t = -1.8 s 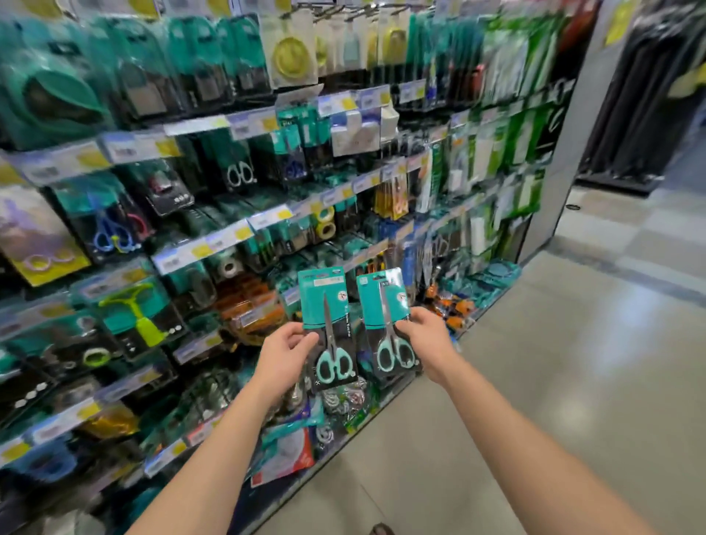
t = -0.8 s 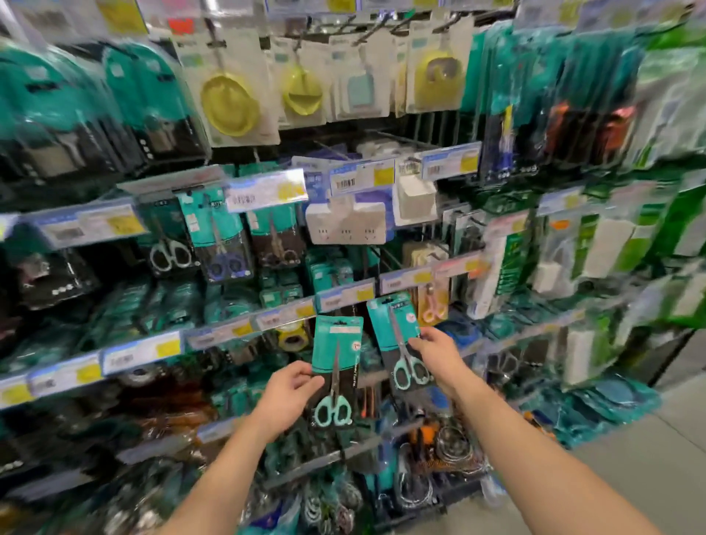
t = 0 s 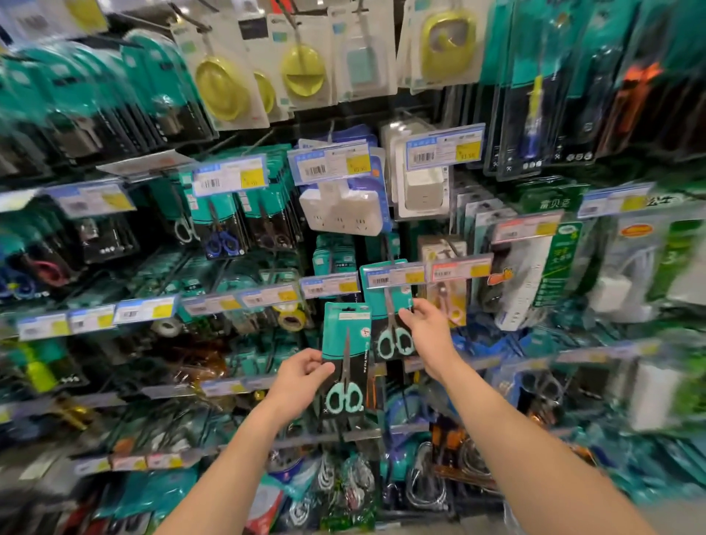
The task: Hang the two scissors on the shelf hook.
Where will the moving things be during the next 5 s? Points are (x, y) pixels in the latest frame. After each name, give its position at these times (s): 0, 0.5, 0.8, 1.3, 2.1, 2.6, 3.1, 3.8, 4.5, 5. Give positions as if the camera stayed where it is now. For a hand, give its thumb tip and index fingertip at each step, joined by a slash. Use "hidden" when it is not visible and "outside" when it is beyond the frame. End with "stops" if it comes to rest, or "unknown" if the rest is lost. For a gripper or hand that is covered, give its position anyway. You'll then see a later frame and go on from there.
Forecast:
packaged scissors with mint handles: (389, 312) (393, 320) (391, 323) (396, 324) (390, 306) (386, 269) (386, 269) hidden hidden hidden
packaged scissors with mint handles: (346, 359) (346, 360) (342, 364) (339, 359) (341, 362) (362, 354) (386, 338) (395, 330) (395, 316) (389, 291)
left hand: (329, 363)/(331, 365) (332, 365)/(335, 364) (329, 368)/(330, 369) (325, 366)/(328, 364) (327, 368)/(331, 367) (348, 361)/(352, 361) (374, 344)/(376, 343) (381, 335)/(385, 332) (382, 314)/(371, 308) (371, 351)/(365, 334)
right hand: (401, 311)/(397, 306) (406, 318)/(401, 313) (403, 318)/(404, 311) (409, 319)/(405, 312) (405, 304)/(404, 303) (397, 327)/(399, 323) (395, 336)/(393, 341) (407, 330)/(399, 330) (408, 331)/(411, 346) (400, 316)/(403, 322)

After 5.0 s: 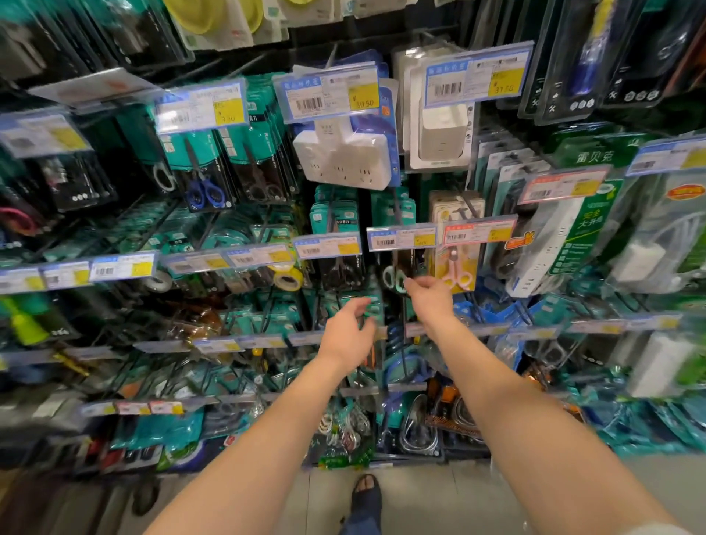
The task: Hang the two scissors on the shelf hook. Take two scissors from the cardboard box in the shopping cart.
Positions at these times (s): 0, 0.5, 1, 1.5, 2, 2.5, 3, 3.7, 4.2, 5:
left hand: (371, 316)/(366, 297) (300, 363)/(299, 341) outside outside outside outside outside outside outside outside
right hand: (405, 279)/(408, 286) (336, 357)/(332, 331) outside outside outside outside outside outside outside outside/(21, 515)

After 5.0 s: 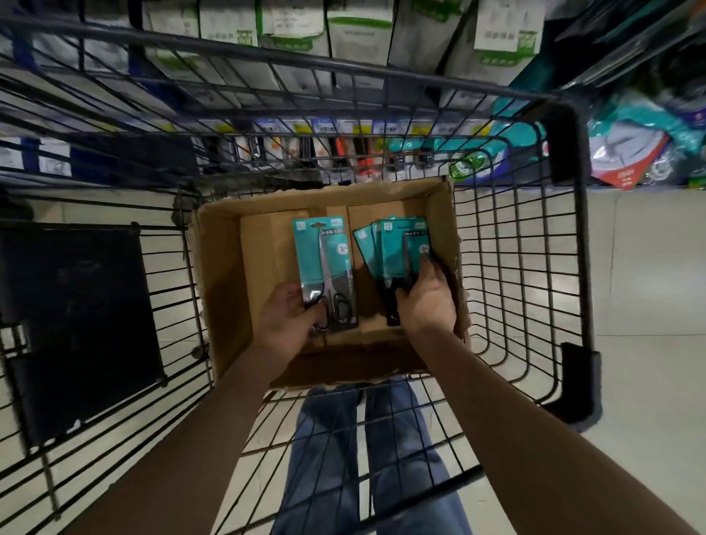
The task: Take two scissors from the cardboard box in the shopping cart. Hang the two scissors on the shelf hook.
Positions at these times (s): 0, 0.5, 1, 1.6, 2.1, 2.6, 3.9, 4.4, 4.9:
packaged scissors with black handles: (327, 274) (312, 261) (316, 273) (401, 343) hidden hidden hidden hidden hidden
packaged scissors with black handles: (406, 268) (398, 266) (382, 303) outside hidden hidden hidden hidden hidden
left hand: (327, 308)/(311, 289) (310, 293)/(301, 274) (304, 293)/(295, 278) (337, 394)/(342, 351) unknown
right hand: (403, 284)/(427, 251) (396, 273)/(420, 254) (398, 308)/(399, 294) (585, 406)/(571, 383) unknown

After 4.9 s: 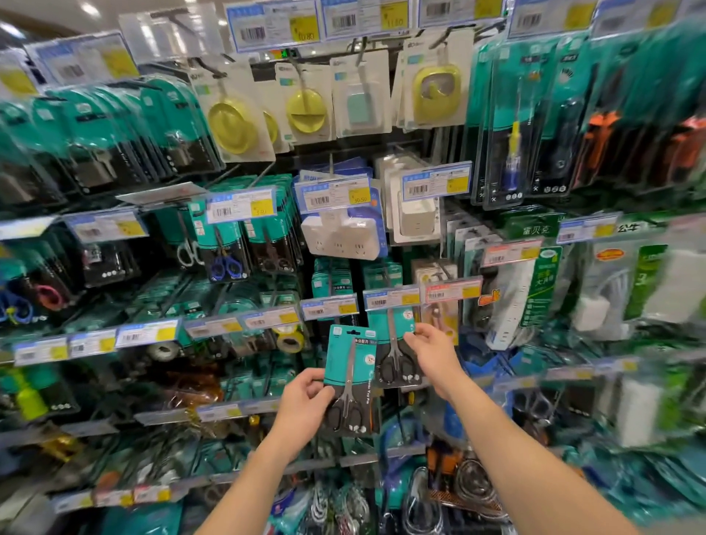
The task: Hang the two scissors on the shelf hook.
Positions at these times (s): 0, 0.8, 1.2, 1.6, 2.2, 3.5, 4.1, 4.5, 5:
packaged scissors with black handles: (350, 379) (345, 388) (346, 387) (356, 386) (386, 356) (388, 317) (384, 300) (384, 300) hidden
packaged scissors with black handles: (394, 336) (399, 343) (396, 342) (390, 313) (386, 295) hidden hidden hidden hidden
left hand: (331, 388)/(337, 377) (330, 400)/(334, 387) (332, 399)/(336, 386) (340, 395)/(344, 383) (373, 365)/(374, 354) (366, 352)/(368, 337) (330, 397)/(329, 377) outside outside
right hand: (409, 334)/(410, 326) (408, 337)/(403, 330) (406, 333)/(403, 327) (402, 327)/(404, 336) (401, 366)/(396, 372) (403, 323)/(407, 325) (380, 388)/(376, 371) (208, 532)/(210, 512) outside

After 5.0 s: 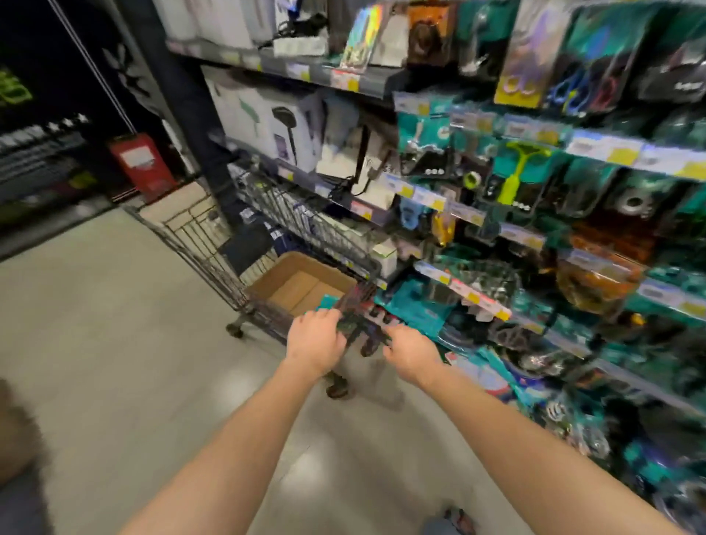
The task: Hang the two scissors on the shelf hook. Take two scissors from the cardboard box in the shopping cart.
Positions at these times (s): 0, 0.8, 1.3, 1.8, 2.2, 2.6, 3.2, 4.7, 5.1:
packaged scissors with black handles: hidden (326, 308) (326, 308) (326, 308) (326, 308) (326, 308) (322, 304) (287, 282) (286, 249)
packaged scissors with black handles: hidden hidden hidden hidden hidden hidden hidden (319, 302) (309, 272)
left hand: (340, 333)/(339, 323) (277, 263)/(276, 260) (289, 260)/(291, 259) (289, 274)/(294, 272) (308, 295)/(308, 294) (320, 320)/(317, 309) (314, 312)/(312, 310) (281, 288)/(284, 288) (281, 255)/(285, 253)
right hand: (388, 347)/(386, 334) (322, 271)/(324, 271) (321, 265)/(326, 269) (313, 282)/(318, 285) (322, 294)/(326, 294) (320, 299)/(327, 295) (317, 296)/(323, 295) (317, 304)/(323, 307) (302, 275)/(308, 275)

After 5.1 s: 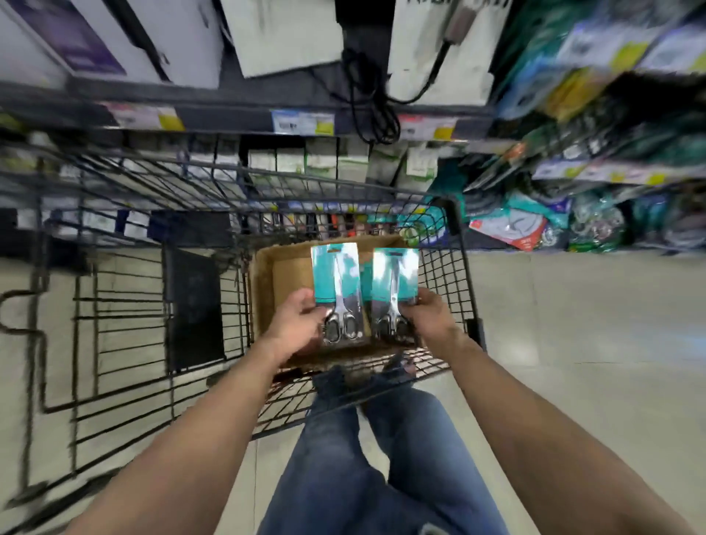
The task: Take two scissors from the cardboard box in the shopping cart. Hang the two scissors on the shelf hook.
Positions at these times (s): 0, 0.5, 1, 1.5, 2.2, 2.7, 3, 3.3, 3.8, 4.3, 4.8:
packaged scissors with black handles: (338, 293) (519, 233) outside outside outside outside outside outside outside outside outside
packaged scissors with black handles: (395, 296) (597, 267) outside outside outside outside outside outside outside outside outside
left hand: (327, 307)/(327, 295) (491, 248)/(493, 237) outside outside outside outside outside outside outside outside outside
right hand: (394, 311)/(392, 300) (599, 294)/(595, 276) outside outside outside outside outside outside outside outside outside

